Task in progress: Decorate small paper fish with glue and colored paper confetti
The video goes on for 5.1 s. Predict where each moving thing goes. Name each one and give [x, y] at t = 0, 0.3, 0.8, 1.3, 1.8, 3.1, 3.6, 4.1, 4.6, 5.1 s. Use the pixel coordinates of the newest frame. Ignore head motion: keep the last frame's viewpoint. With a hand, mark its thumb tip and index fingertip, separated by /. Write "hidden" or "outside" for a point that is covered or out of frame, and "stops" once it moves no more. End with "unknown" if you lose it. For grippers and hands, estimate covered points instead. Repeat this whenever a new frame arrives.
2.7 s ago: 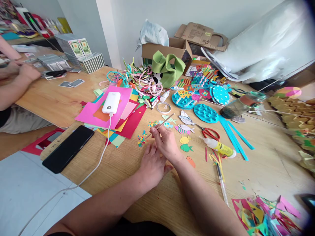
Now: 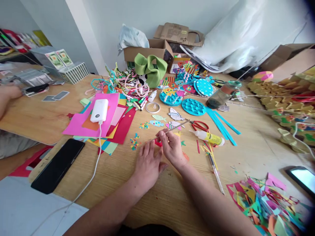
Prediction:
thin wooden stick: [170, 130] [154, 134] [157, 134] [159, 136] [154, 134] [178, 129] stops
right hand: [160, 132]/[157, 138] [146, 136]/[145, 143] [149, 135]/[148, 140] [154, 133]/[152, 140] [147, 136]/[147, 142] [171, 129]/[169, 137] stops

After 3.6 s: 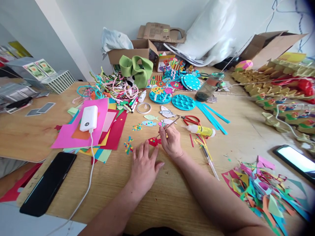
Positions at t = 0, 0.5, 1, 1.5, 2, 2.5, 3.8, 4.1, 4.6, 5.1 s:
thin wooden stick: [168, 127] [168, 128] [167, 127] [167, 127] [166, 128] [167, 127] [166, 127] [167, 126] [170, 125] [173, 123]
right hand: [161, 128]/[161, 137] [161, 128]/[161, 137] [160, 128]/[161, 137] [160, 129]/[161, 137] [160, 129]/[161, 137] [160, 129]/[160, 137] [158, 129]/[160, 137] [161, 127]/[162, 136] [164, 124]/[163, 134] [167, 121]/[163, 129]

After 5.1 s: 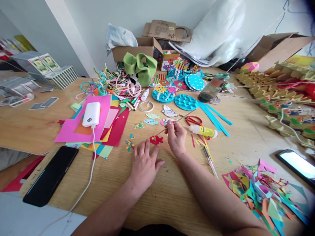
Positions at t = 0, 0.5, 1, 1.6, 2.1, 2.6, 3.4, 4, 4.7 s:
thin wooden stick: [176, 122] [174, 122] [147, 134] [144, 135] [175, 124] [176, 129] [174, 130] stops
left hand: [162, 160]/[158, 145] [162, 160]/[158, 145] [157, 157]/[156, 143] [156, 156]/[155, 144] [162, 160]/[157, 145] stops
right hand: [169, 120]/[165, 128] [165, 121]/[164, 127] [140, 139]/[138, 143] [138, 139]/[137, 143] [166, 126]/[165, 130] [167, 132]/[166, 136] stops

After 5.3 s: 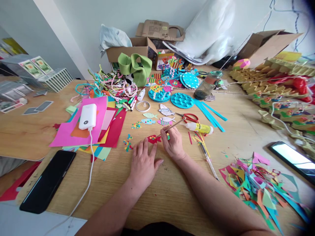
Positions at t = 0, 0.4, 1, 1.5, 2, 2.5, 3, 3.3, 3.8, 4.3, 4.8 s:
thin wooden stick: [170, 128] [170, 128] [169, 128] [168, 126] [171, 126] [175, 125] [149, 124] [166, 103] [138, 127] [141, 123] [136, 126]
right hand: [163, 131]/[162, 135] [163, 131]/[161, 135] [162, 131]/[161, 135] [162, 129]/[162, 135] [163, 129]/[163, 135] [165, 128]/[164, 133] [138, 130]/[139, 134] [152, 108]/[151, 113] [132, 133]/[131, 136] [133, 129]/[134, 134] [131, 129]/[131, 133]

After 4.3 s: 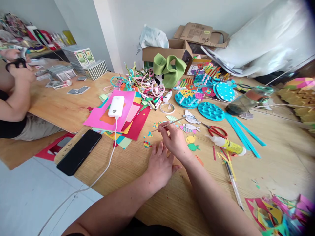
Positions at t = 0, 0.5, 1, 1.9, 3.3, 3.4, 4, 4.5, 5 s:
thin wooden stick: [168, 124] [162, 125] [173, 121] [204, 142] stops
right hand: [159, 127]/[159, 132] [156, 127]/[155, 131] [164, 122]/[162, 127] [192, 141]/[188, 145] [189, 142]/[187, 146] stops

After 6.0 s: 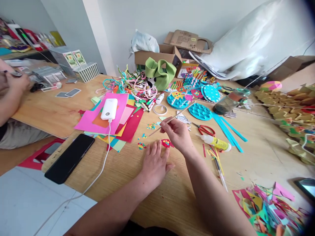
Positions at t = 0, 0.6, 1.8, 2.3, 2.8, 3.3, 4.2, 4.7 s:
thin wooden stick: [172, 119] [164, 123] [158, 127] [183, 115] [175, 120] [171, 122] [180, 117] [172, 121]
right hand: [161, 122]/[161, 127] [155, 127]/[154, 131] [149, 134]/[149, 140] [170, 118]/[169, 122] [164, 122]/[163, 128] [159, 126]/[160, 132] [167, 120]/[166, 125] [161, 126]/[161, 131]

